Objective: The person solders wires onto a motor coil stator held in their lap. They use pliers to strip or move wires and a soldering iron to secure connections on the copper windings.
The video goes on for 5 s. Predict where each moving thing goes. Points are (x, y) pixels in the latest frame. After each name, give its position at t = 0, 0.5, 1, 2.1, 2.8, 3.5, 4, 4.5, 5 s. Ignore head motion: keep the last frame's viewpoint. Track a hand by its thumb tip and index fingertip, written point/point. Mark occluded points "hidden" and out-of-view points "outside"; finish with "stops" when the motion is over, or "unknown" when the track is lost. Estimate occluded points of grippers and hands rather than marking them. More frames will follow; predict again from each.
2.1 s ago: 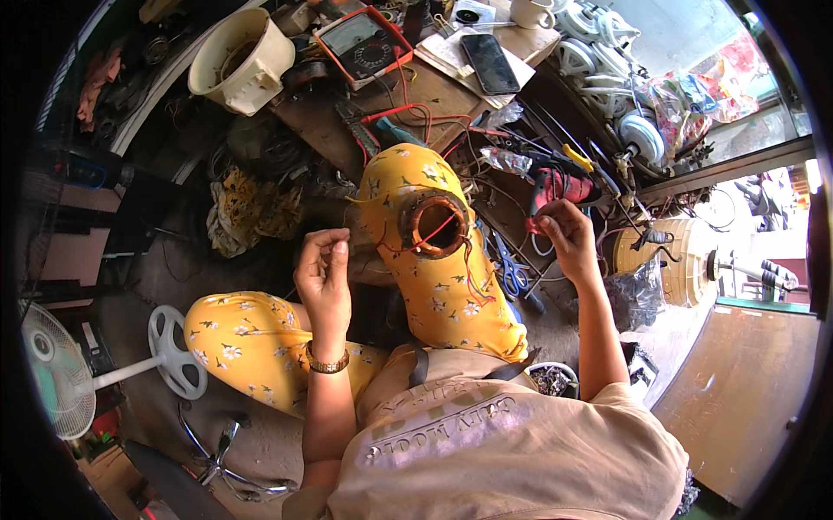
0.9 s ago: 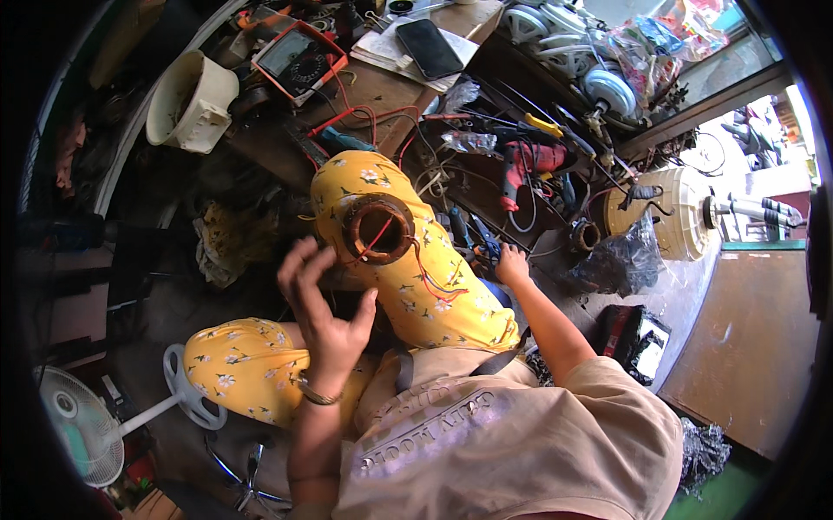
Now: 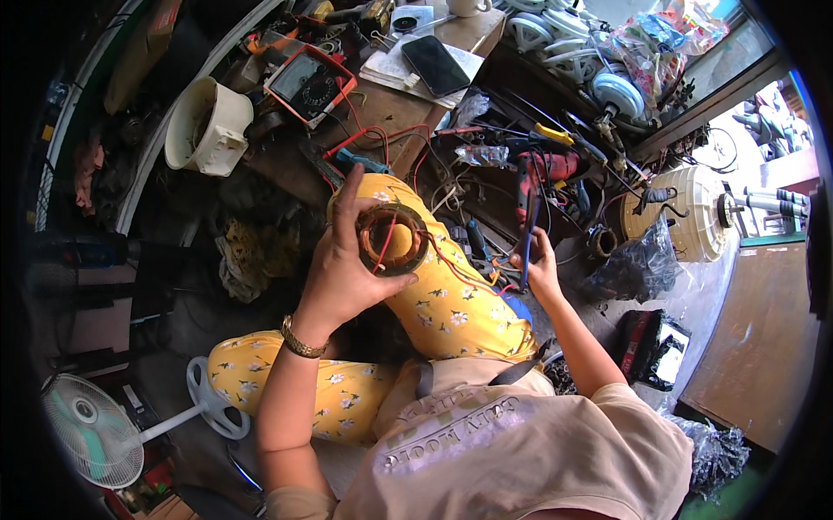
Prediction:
copper-wound motor stator: (392, 239) (379, 245) (387, 263) (391, 260) (402, 264) (396, 255) (395, 247) (400, 247) (401, 249)
blue-handled scissors: (528, 234) (449, 223) (420, 166) (457, 266) (459, 261) (518, 241) (502, 252) (496, 254) (487, 257)
left hand: (410, 275)/(361, 167) (403, 276)/(346, 179) (409, 305)/(372, 204) (422, 294)/(379, 229) (431, 298)/(390, 228) (416, 292)/(371, 195) (407, 281)/(372, 191) (407, 281)/(373, 191) (415, 279)/(371, 186)
right hand: (511, 259)/(522, 231) (461, 273)/(450, 198) (444, 229)/(429, 189) (468, 313)/(475, 253) (474, 295)/(473, 245) (501, 263)/(515, 233) (506, 269)/(513, 254) (451, 221)/(461, 173) (432, 249)/(447, 175)

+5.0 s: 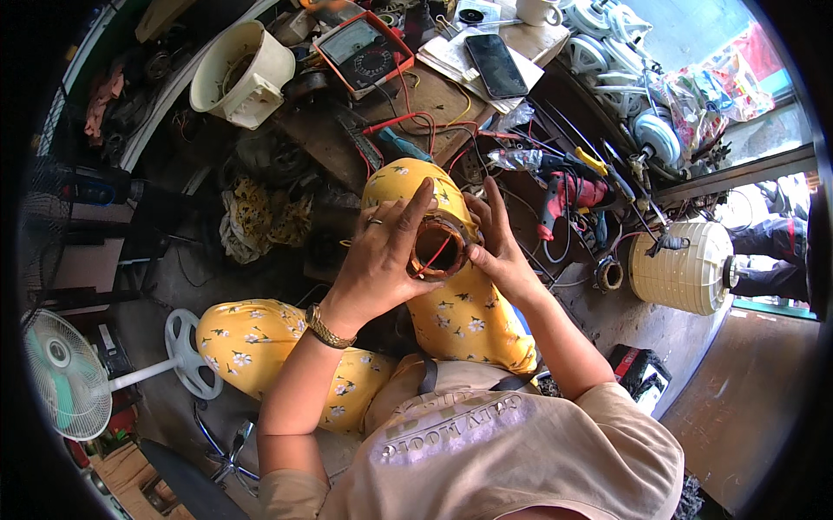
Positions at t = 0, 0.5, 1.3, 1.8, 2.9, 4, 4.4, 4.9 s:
red multimeter probe: (387, 123) (387, 123) (379, 129) (406, 86) hidden hidden (382, 116) (382, 116)
left hand: (443, 280)/(429, 178) (447, 284)/(423, 195) (325, 261)/(286, 220) (347, 258)/(357, 259) (309, 245)/(309, 235) (286, 344)/(287, 348) (277, 316)/(277, 322) (260, 310)/(263, 316)
right hand: (472, 254)/(491, 180) (492, 204)/(490, 169) (399, 126)/(382, 118) (421, 96)/(411, 80) (444, 103)/(435, 92) (393, 109)/(366, 97) (548, 119)/(540, 107) (633, 165)/(631, 155)

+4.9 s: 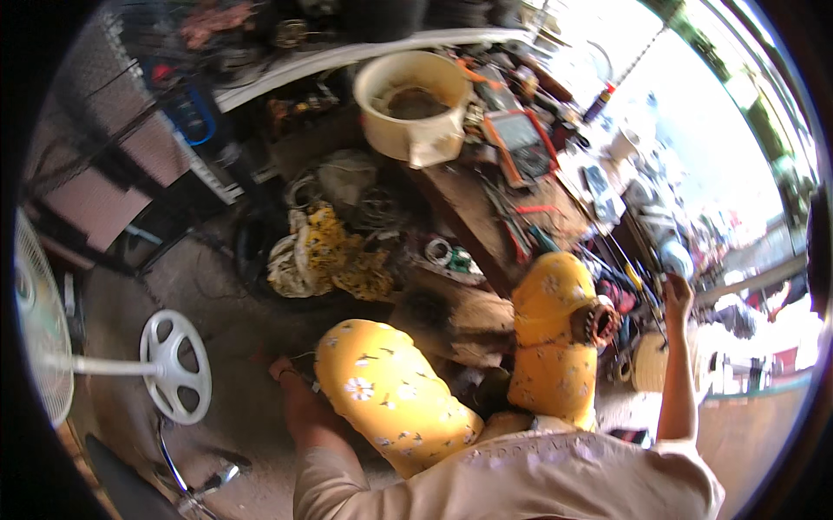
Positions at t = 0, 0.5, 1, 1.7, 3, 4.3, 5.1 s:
red-handled soldering iron: (264, 360) (248, 265) (478, 122) (776, 315) (706, 298) (691, 269) (708, 231)
cream plastic tub: (413, 107) (413, 107) (413, 107) (413, 107) (405, 106) (556, 231) (556, 231)
left hand: (277, 350)/(275, 357) (263, 302)/(264, 298) (437, 232)/(434, 226) (681, 395)/(685, 343) (328, 132)/(325, 130) (437, 125)/(417, 113) (619, 215)/(615, 212)
right hand: (668, 281)/(667, 274) (670, 266)/(669, 254) (646, 305)/(662, 276) (723, 345)/(722, 318) (698, 312)/(698, 305) (678, 297)/(678, 289) (639, 244)/(655, 242)

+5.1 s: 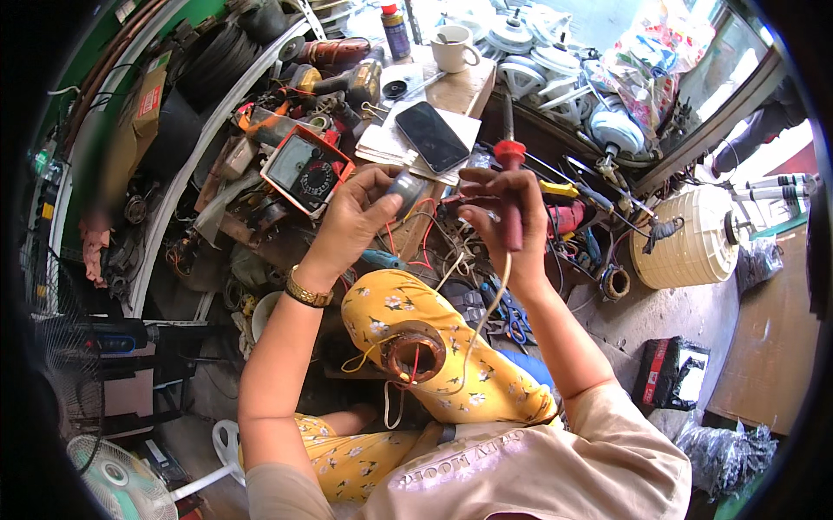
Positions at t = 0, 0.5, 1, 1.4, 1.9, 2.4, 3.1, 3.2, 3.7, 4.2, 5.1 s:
red-handled soldering iron: (510, 162) (496, 143) (447, 150) (457, 129) (580, 223) (428, 270) (438, 264) (438, 265) (441, 264) (552, 237) (516, 330)
left hand: (398, 197)/(399, 191) (395, 201)/(397, 184) (388, 181)/(400, 160) (395, 146)/(401, 139) (354, 257)/(354, 253) (389, 341)/(386, 332) (395, 337)/(390, 329) (397, 337)/(394, 331) (394, 332)/(387, 320) (380, 321)/(375, 320) (390, 326)/(381, 320)
right hand: (459, 209)/(490, 187) (466, 172)/(479, 166) (426, 175)/(434, 167) (435, 151)/(443, 140) (560, 246)/(572, 233) (416, 327)/(424, 306) (425, 324)/(433, 300) (421, 324)/(434, 296) (419, 320)/(439, 292) (589, 273)/(572, 237) (536, 339)/(550, 311)

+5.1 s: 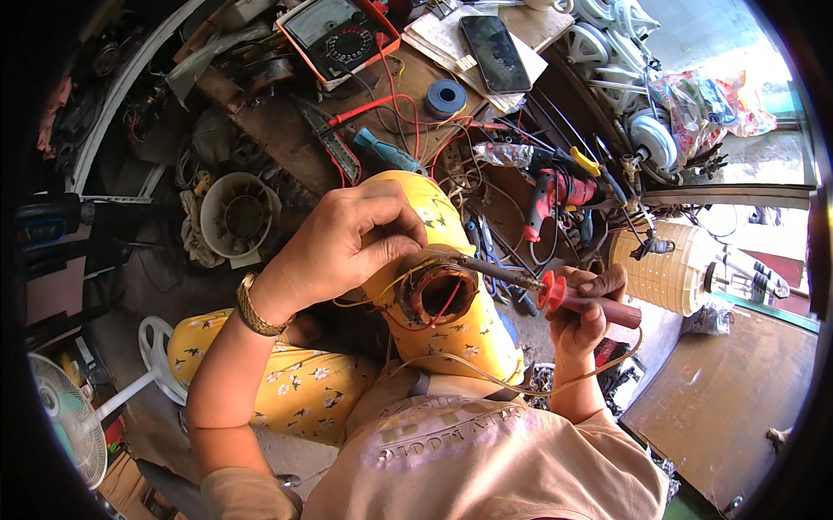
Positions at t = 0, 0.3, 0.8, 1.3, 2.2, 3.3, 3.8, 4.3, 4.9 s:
red-handled soldering iron: (557, 294) (581, 290) (555, 301) stops
left hand: (416, 249)/(407, 240) (416, 246)/(406, 241) (415, 247)/(408, 242) (415, 246)/(415, 240) (412, 246)/(413, 241) (417, 246)/(421, 240) stops
right hand: (588, 313)/(590, 285) (596, 314)/(613, 291) (577, 308)/(589, 295) (572, 307)/(585, 295) (568, 309)/(581, 293) stops

